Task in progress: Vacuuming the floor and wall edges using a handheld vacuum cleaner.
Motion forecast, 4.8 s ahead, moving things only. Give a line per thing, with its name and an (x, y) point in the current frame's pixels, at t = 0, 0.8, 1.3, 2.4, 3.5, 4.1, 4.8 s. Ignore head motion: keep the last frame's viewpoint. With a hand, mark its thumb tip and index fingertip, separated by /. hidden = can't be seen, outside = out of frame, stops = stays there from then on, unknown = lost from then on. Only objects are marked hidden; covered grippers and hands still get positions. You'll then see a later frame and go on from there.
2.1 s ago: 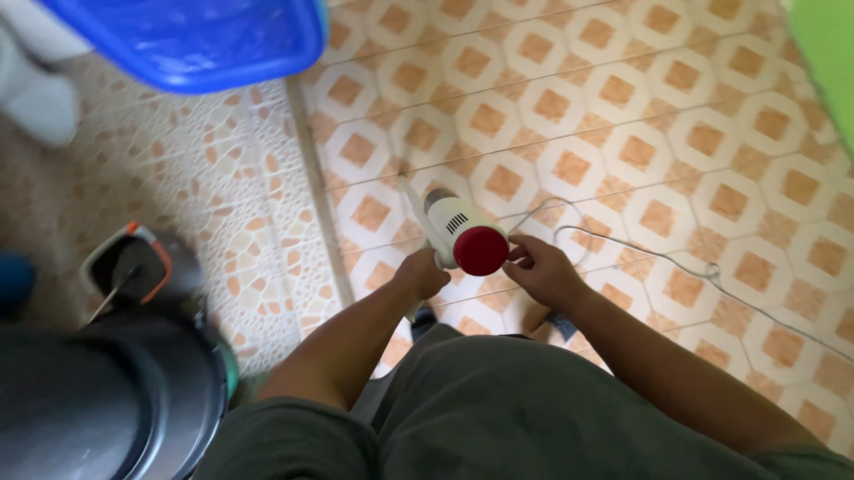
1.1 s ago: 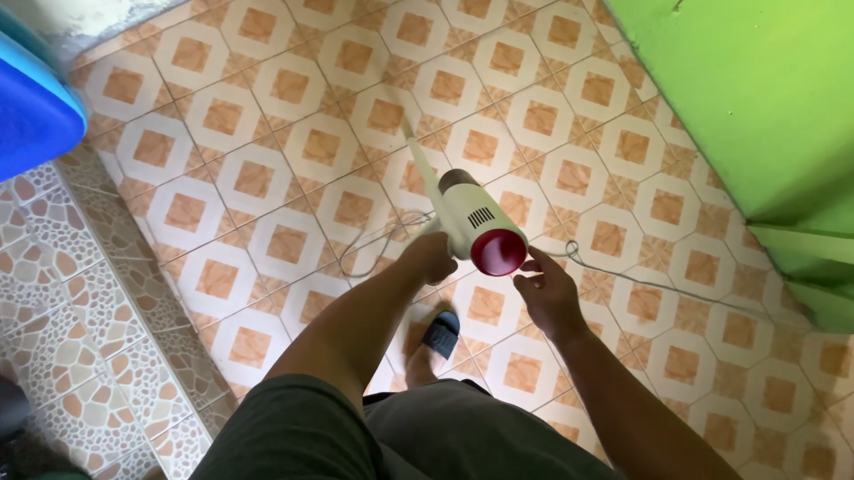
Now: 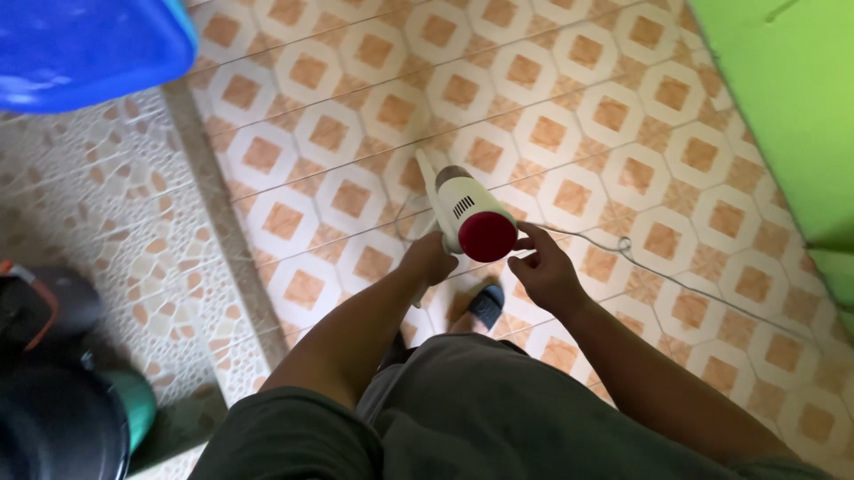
white handheld vacuum cleaner with red cap: (467, 211) (278, 272) (240, 285) (485, 227) (559, 224) (565, 208) (414, 273)
grey vacuum power cord: (560, 232) (406, 267) (398, 276) (564, 245) (517, 230) (506, 224) (460, 250)
left hand: (453, 260)/(447, 244) (282, 321)/(278, 312) (255, 331)/(251, 322) (488, 277)/(479, 267) (511, 286)/(494, 271) (489, 291)/(473, 281) (356, 339)/(348, 327)
right hand: (512, 262)/(518, 225) (340, 331)/(334, 302) (343, 328)/(344, 309) (513, 288)/(512, 272) (588, 255)/(590, 247) (580, 247)/(587, 244) (442, 311)/(450, 300)

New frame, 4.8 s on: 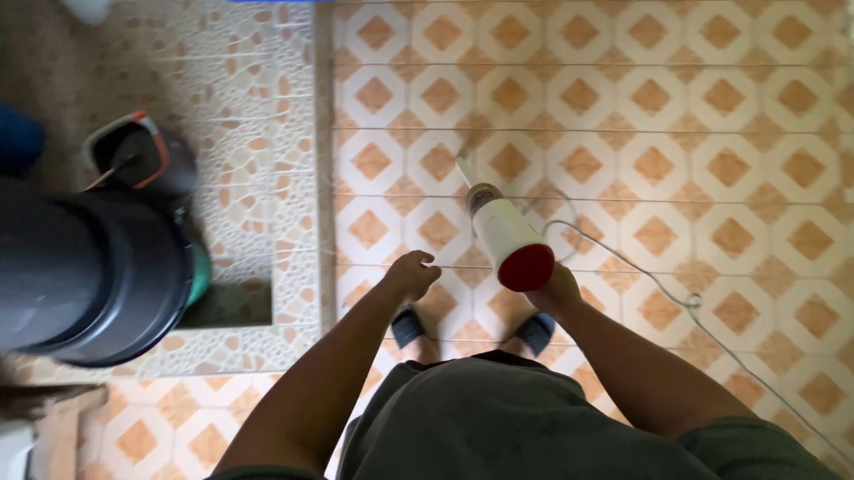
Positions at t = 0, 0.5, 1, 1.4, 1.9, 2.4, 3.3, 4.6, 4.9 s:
white handheld vacuum cleaner with red cap: (506, 236) (375, 229) (354, 230) (426, 246) (563, 266) (662, 270) (548, 270) (350, 291) (424, 296)
grey vacuum power cord: (567, 224) (506, 228) (500, 228) (535, 231) (604, 246) (639, 252) (587, 266) (493, 259) (533, 263)
left hand: (438, 271)/(429, 261) (332, 297)/(329, 286) (320, 299)/(319, 289) (371, 272)/(373, 262) (486, 265)/(484, 253) (566, 274)/(556, 258) (445, 290)/(443, 276) (303, 323)/(308, 310) (363, 313)/(366, 300)
right hand: (521, 279)/(529, 273) (397, 261)/(409, 257) (379, 255)/(389, 253) (450, 278)/(457, 272) (580, 308)/(585, 304) (649, 316)/(655, 318) (559, 313)/(569, 310) (377, 318)/(385, 310) (445, 331)/(455, 324)

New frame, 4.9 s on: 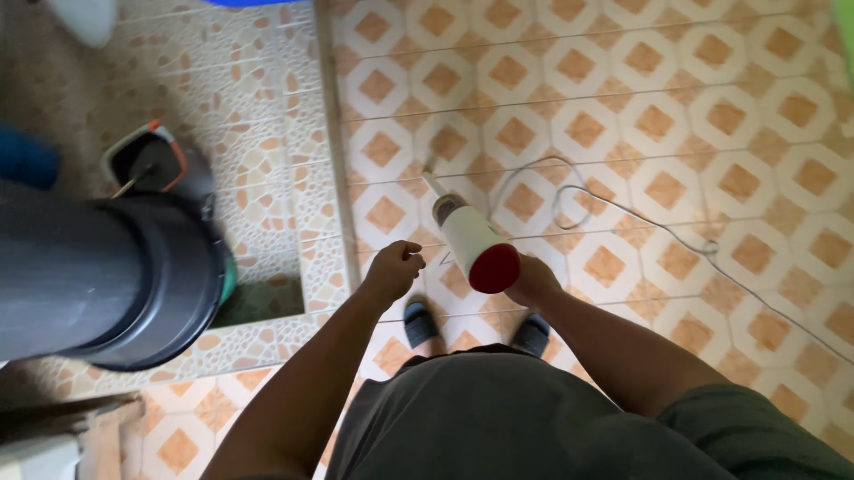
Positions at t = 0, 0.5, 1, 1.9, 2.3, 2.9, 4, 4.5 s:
white handheld vacuum cleaner with red cap: (472, 241) (614, 241) (700, 247) (572, 257) (459, 273) (376, 257) (383, 280) (498, 281)
grey vacuum power cord: (579, 188) (655, 197) (691, 195) (633, 210) (582, 224) (537, 231) (534, 239) (595, 233)
left hand: (419, 260)/(418, 250) (542, 248)/(536, 238) (609, 248)/(601, 239) (493, 288)/(488, 275) (399, 326)/(398, 313) (347, 349)/(347, 335) (347, 355)/(347, 341) (434, 325)/(431, 311)
right hand: (498, 271)/(504, 265) (630, 278)/(632, 279) (697, 293)/(702, 298) (590, 300)/(600, 298) (483, 308)/(491, 304) (405, 283)/(416, 278) (407, 307)/(419, 303) (527, 318)/(530, 310)

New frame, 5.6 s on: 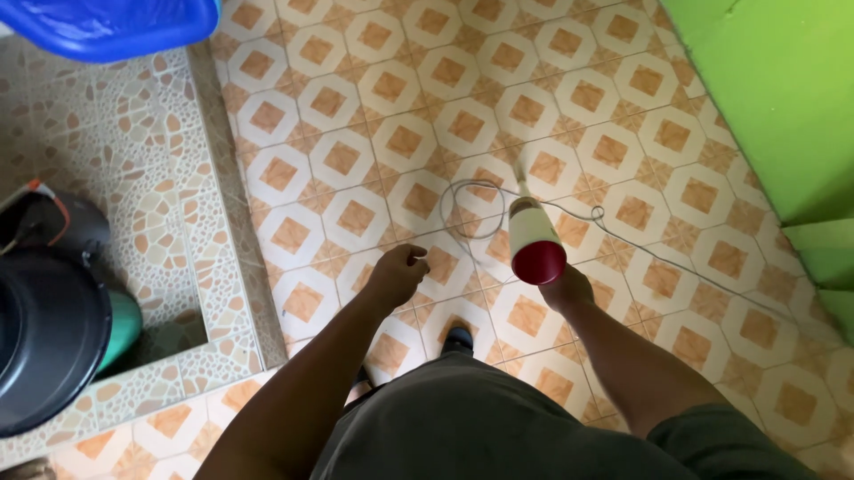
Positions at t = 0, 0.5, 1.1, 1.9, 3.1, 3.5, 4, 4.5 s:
white handheld vacuum cleaner with red cap: (532, 237) (463, 259) (294, 346) (294, 369) (561, 308) (555, 324) (561, 287) (488, 325)
grey vacuum power cord: (480, 184) (407, 221) (352, 273) (357, 270) (571, 250) (592, 244) (589, 233) (543, 245)
left hand: (424, 264)/(423, 253) (326, 323)/(326, 311) (215, 408)/(221, 392) (232, 403)/(240, 386) (446, 328)/(444, 315) (460, 326)/(458, 314) (459, 332)/(456, 320) (407, 358)/(408, 344)
right hand: (550, 271)/(560, 273) (479, 298)/(492, 297) (323, 372)/(335, 363) (318, 396)/(328, 378) (570, 353)/(582, 351) (571, 367)/(578, 362) (574, 328)/(584, 328) (513, 366)/(522, 359)

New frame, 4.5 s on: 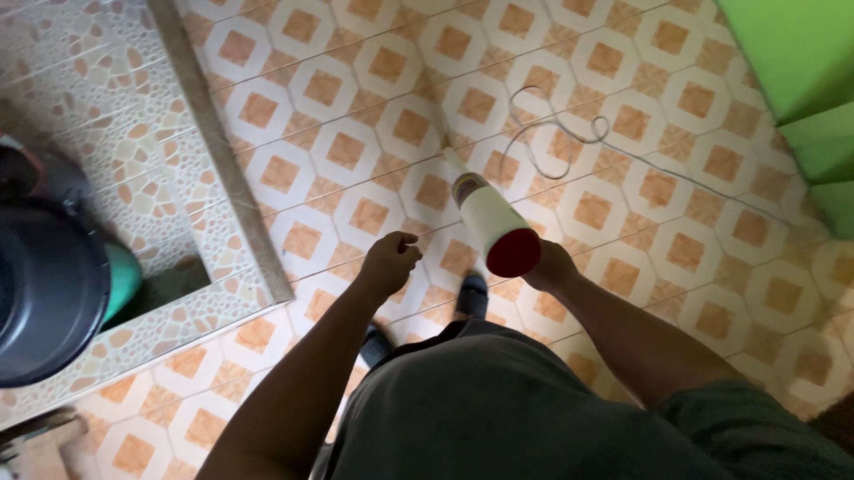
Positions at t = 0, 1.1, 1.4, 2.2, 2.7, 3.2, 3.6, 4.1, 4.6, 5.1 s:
white handheld vacuum cleaner with red cap: (492, 223) (413, 269) (352, 297) (304, 275) (365, 297) (381, 251) (395, 235) (401, 278) (492, 257) (611, 220)
grey vacuum power cord: (547, 123) (446, 178) (437, 187) (415, 187) (460, 175) (481, 169) (482, 161) (483, 151) (533, 146) (619, 139)
left hand: (416, 252)/(415, 242) (278, 326)/(282, 313) (263, 336)/(267, 322) (267, 366)/(267, 355) (327, 356)/(319, 348) (349, 345)/(341, 340) (351, 329)/(343, 318) (337, 306)/(337, 300) (382, 257)/(379, 264) (470, 233)/(467, 239)
right hand: (520, 259)/(528, 253) (434, 307)/(447, 303) (374, 331)/(386, 318) (340, 282)/(344, 269) (408, 286)/(403, 275) (421, 259)/(423, 240) (433, 251)/(437, 243) (442, 304)/(445, 294) (521, 294)/(529, 289) (638, 260)/(643, 256)

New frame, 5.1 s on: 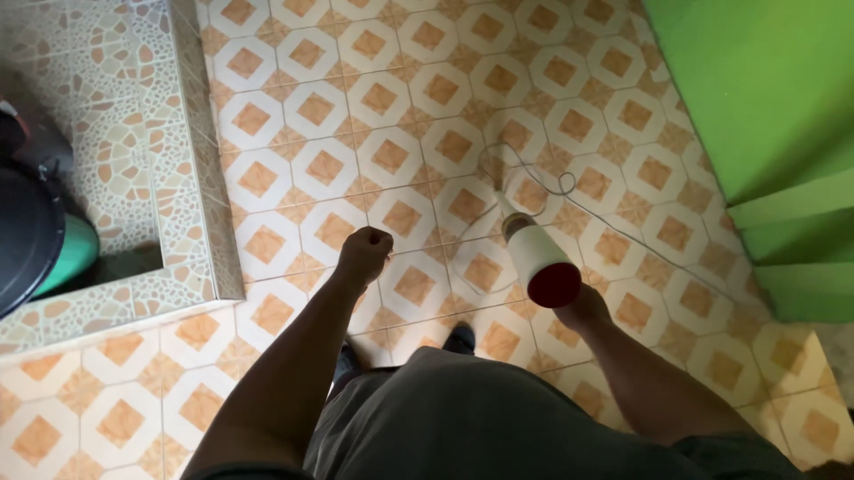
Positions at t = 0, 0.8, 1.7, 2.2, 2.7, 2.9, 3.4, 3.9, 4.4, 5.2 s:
white handheld vacuum cleaner with red cap: (538, 256) (397, 280) (283, 303) (460, 284) (578, 275) (591, 279) (522, 309) (392, 331) (430, 294) (622, 209)
grey vacuum power cord: (531, 173) (484, 200) (430, 223) (522, 200) (552, 187) (557, 188) (525, 196) (502, 205) (522, 178) (627, 177)
left hand: (390, 239)/(389, 246) (267, 313)/(268, 314) (224, 377)/(228, 379) (380, 305)/(379, 306) (474, 288)/(469, 290) (473, 288)/(467, 289) (398, 332)/(397, 330) (345, 376)/(344, 378) (367, 322)/(366, 324) (548, 258)/(551, 210)
right hand: (557, 296)/(565, 295) (428, 305)/(433, 299) (332, 315)/(332, 304) (497, 304)/(496, 290) (604, 315)/(611, 303) (610, 314)/(620, 309) (548, 345)/(554, 340) (424, 355)/(430, 342) (470, 308)/(468, 298) (607, 267)/(612, 267)

